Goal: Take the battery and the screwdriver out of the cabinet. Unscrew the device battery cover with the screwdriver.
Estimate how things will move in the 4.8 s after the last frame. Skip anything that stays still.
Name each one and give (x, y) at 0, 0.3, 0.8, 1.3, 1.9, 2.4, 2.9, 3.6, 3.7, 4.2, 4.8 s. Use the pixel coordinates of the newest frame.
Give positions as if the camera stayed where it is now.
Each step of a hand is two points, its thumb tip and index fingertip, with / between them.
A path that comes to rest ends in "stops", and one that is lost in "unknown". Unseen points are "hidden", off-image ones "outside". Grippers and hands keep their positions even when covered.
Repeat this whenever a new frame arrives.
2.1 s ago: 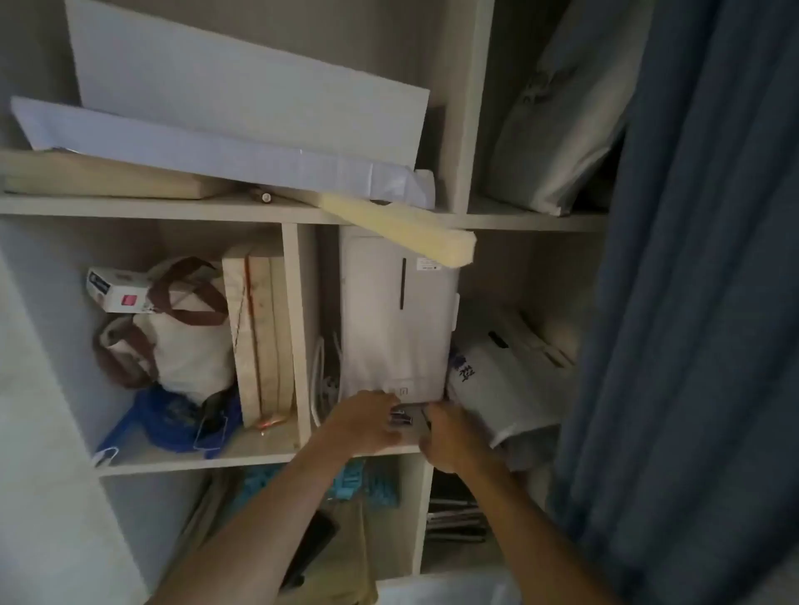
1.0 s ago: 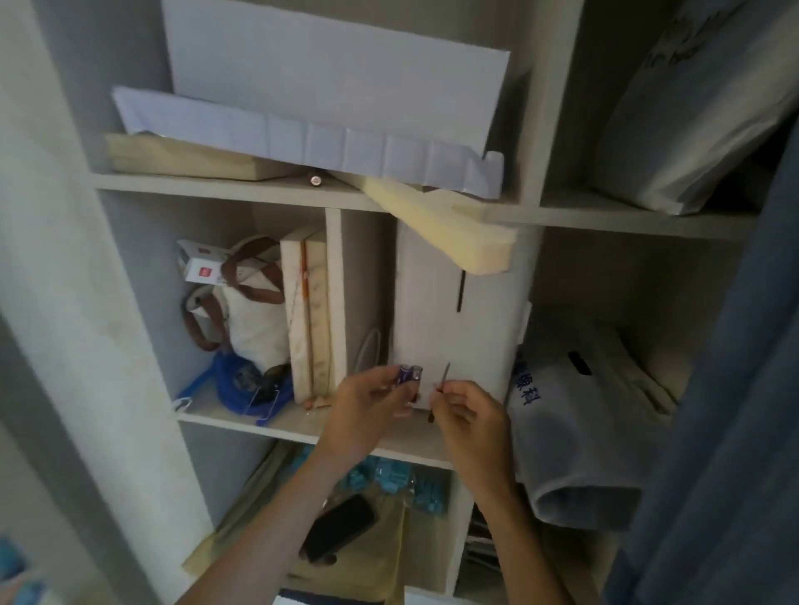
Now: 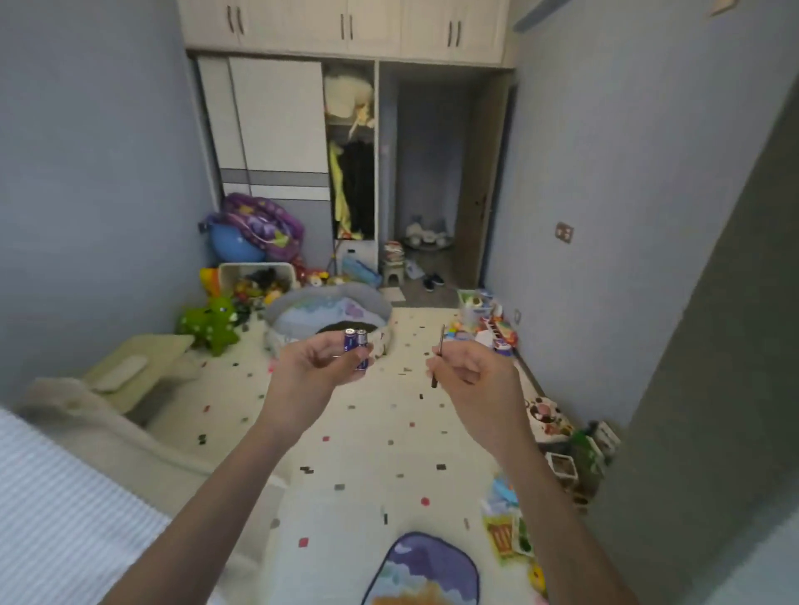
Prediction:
small black screwdriver: (438, 358) (360, 315) (310, 243) (249, 215) (169, 207) (103, 222) (98, 281) (120, 358) stops
blue AA battery: (362, 348) (310, 312) (280, 248) (227, 220) (143, 213) (81, 234) (84, 298) (140, 380) stops
blue AA battery: (351, 346) (300, 310) (273, 247) (222, 220) (139, 213) (77, 234) (80, 298) (139, 379) stops
left hand: (362, 353)/(368, 340) (310, 312)/(311, 304) (280, 247)/(280, 243) (229, 220)/(227, 216) (146, 210)/(141, 209) (84, 230)/(78, 230) (85, 294)/(83, 293) (142, 376)/(142, 375) (142, 376)/(141, 377) (146, 373)/(140, 376) (127, 378)/(100, 377)
right hand: (435, 359)/(433, 354) (360, 312)/(357, 310) (311, 246)/(309, 245) (249, 217)/(247, 217) (169, 210)/(168, 210) (104, 226)/(103, 225) (100, 284)/(97, 283) (123, 360)/(119, 360) (123, 361)/(120, 362) (128, 362)/(125, 363) (118, 359)/(119, 361)

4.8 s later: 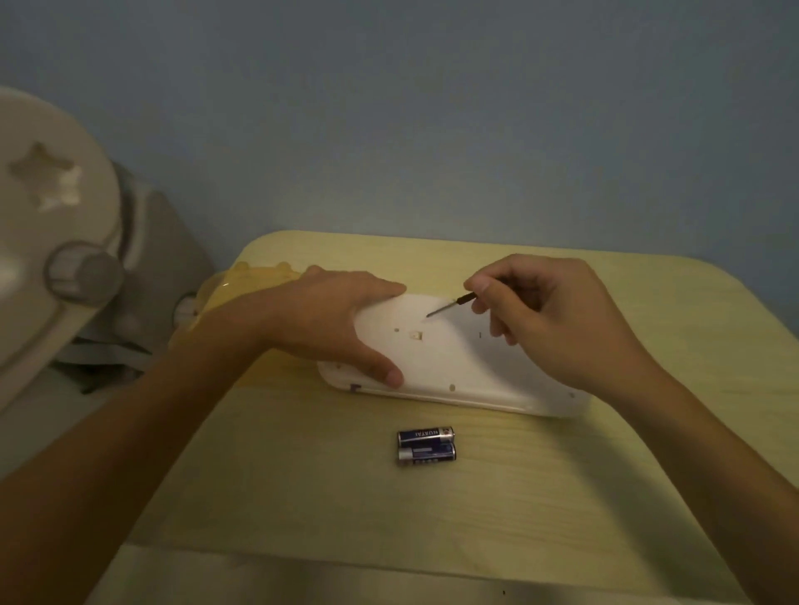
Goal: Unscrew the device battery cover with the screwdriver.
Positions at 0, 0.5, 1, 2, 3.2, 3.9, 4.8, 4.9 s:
small black screwdriver: (457, 302) (474, 323) (457, 320) (457, 318) (480, 312) hidden hidden hidden
white battery cover: (449, 339) (449, 339) (449, 339) (449, 339) (449, 339) (459, 361) (675, 373) (675, 372)
left hand: (403, 381)/(406, 283) (439, 392)/(430, 292) (442, 390)/(431, 292) (441, 390)/(432, 295) (436, 392)/(426, 291) (436, 396)/(437, 304) (437, 393)/(434, 293) (435, 393)/(433, 294)
right hand: (475, 281)/(470, 293) (475, 290)/(476, 308) (455, 281)/(439, 272) (448, 298)/(456, 284) (486, 335)/(429, 338) (448, 358)/(445, 343) (628, 369)/(614, 346) (629, 371)/(615, 339)

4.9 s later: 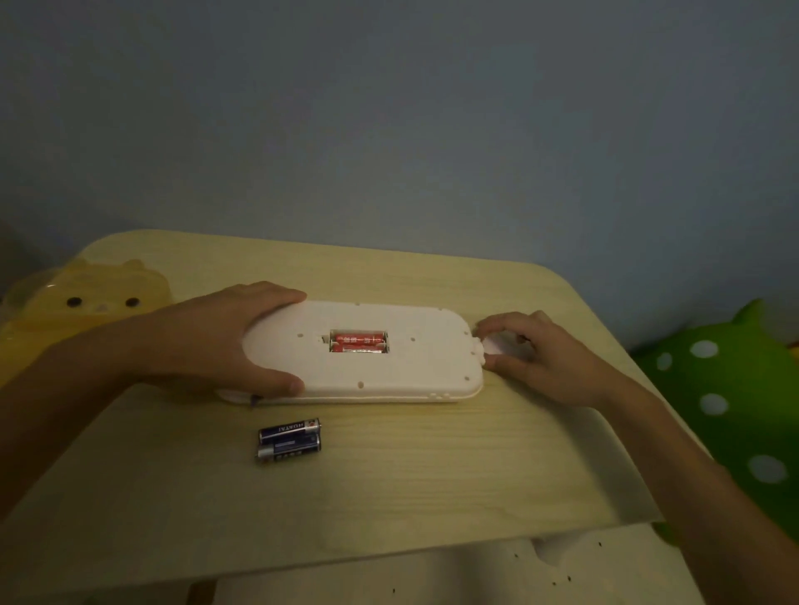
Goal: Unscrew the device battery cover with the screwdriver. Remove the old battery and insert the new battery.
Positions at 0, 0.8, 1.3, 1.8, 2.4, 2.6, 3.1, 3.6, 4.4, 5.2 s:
red AA battery: (358, 338) (358, 338) (360, 341) (360, 305) (151, 297) (144, 328) (116, 332) stops
left hand: (300, 385)/(309, 292) (358, 354)/(370, 304) (386, 355)/(386, 339) (354, 311)/(362, 297) (132, 308)/(150, 294) (142, 330)/(154, 324) (342, 345)/(350, 324) (394, 363)/(384, 351) (386, 358)/(366, 350) (372, 334)/(383, 332)
right hand: (485, 356)/(475, 330) (475, 315)/(461, 297) (385, 393)/(389, 309) (387, 394)/(388, 310) (390, 395)/(390, 315) stops

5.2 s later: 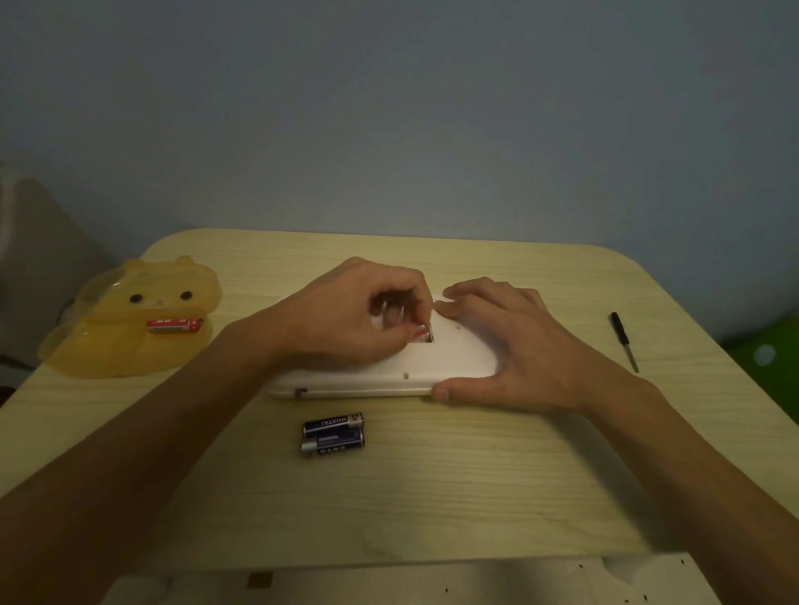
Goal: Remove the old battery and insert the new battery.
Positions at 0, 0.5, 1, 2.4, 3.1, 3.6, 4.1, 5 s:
blue AA battery: (332, 443) (332, 443) (332, 443) (351, 458) (411, 298) (413, 327) (402, 330) (402, 330)
blue AA battery: (332, 425) (332, 425) (332, 425) (332, 425) (332, 425) (332, 425) (332, 425) (380, 343)
red AA battery: (413, 332) (272, 303) (192, 330) (167, 336) stops
left hand: (415, 325)/(427, 323) (275, 295)/(290, 275) (195, 331)/(211, 321) (369, 466)/(397, 447) (427, 329)/(421, 296) (424, 336)/(428, 323) (392, 359)/(390, 342) (381, 358)/(400, 327)

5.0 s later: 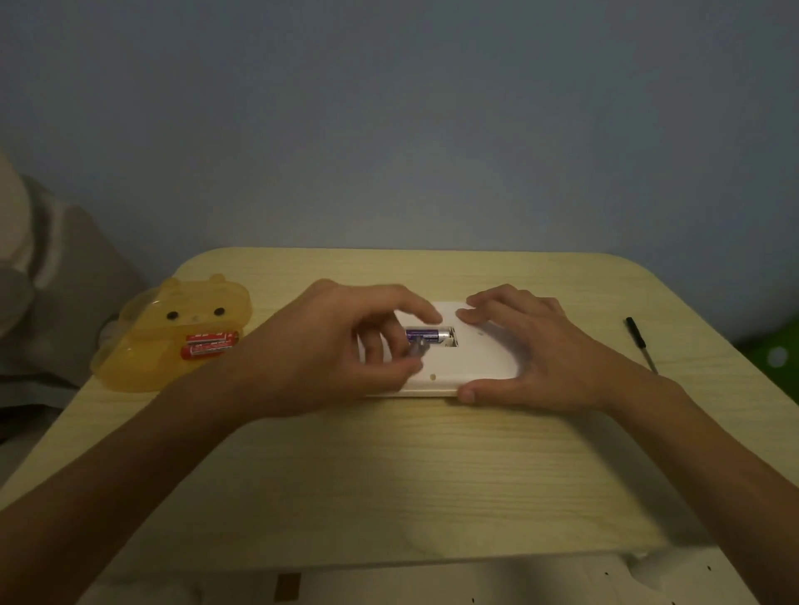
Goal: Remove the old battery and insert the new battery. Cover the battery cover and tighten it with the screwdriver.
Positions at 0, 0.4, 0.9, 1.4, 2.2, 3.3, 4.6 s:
blue AA battery: (416, 349) (415, 333) (430, 342) (436, 342) (429, 361) hidden hidden
white battery cover: hidden hidden hidden hidden (573, 321) (427, 352) (432, 363)
left hand: (416, 364)/(432, 334) (415, 333)/(420, 320) (423, 337)/(426, 334) (429, 335)/(432, 335) (413, 407)/(407, 311) (420, 356)/(417, 333) (398, 418)/(401, 320)
right hand: (461, 393)/(458, 312) (462, 394)/(459, 316) (464, 392)/(458, 316) (472, 399)/(458, 302) (579, 336)/(574, 308) (443, 381)/(431, 328) (624, 316)/(639, 312)

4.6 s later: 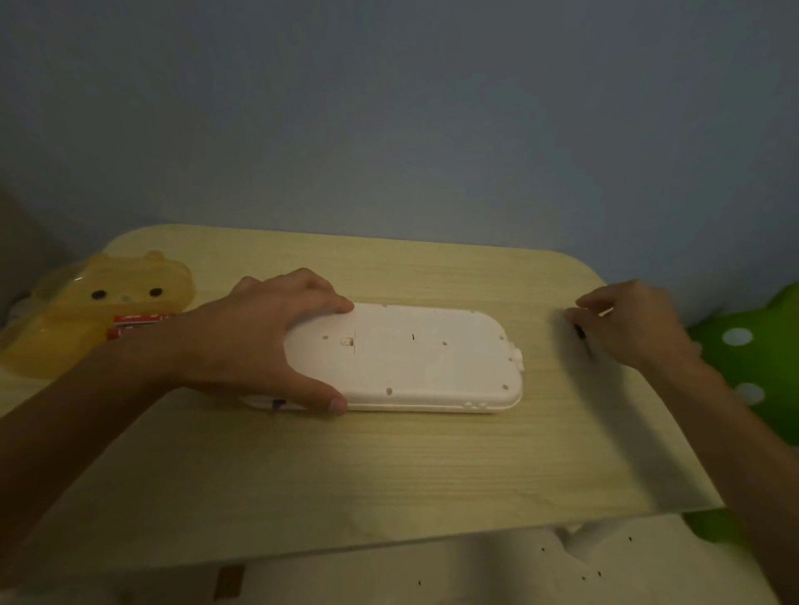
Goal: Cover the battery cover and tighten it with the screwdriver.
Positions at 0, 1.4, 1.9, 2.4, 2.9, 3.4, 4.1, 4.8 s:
small black screwdriver: (583, 337) (354, 305) (349, 308) (352, 307) (342, 309) (372, 336) (388, 358) (376, 324)
right hand: (567, 309)/(581, 306) (372, 285)/(361, 267) (372, 285)/(359, 269) (374, 285)/(359, 266) (350, 286)/(346, 276) (360, 304)/(343, 296) (423, 357)/(420, 354) (411, 305)/(406, 306)

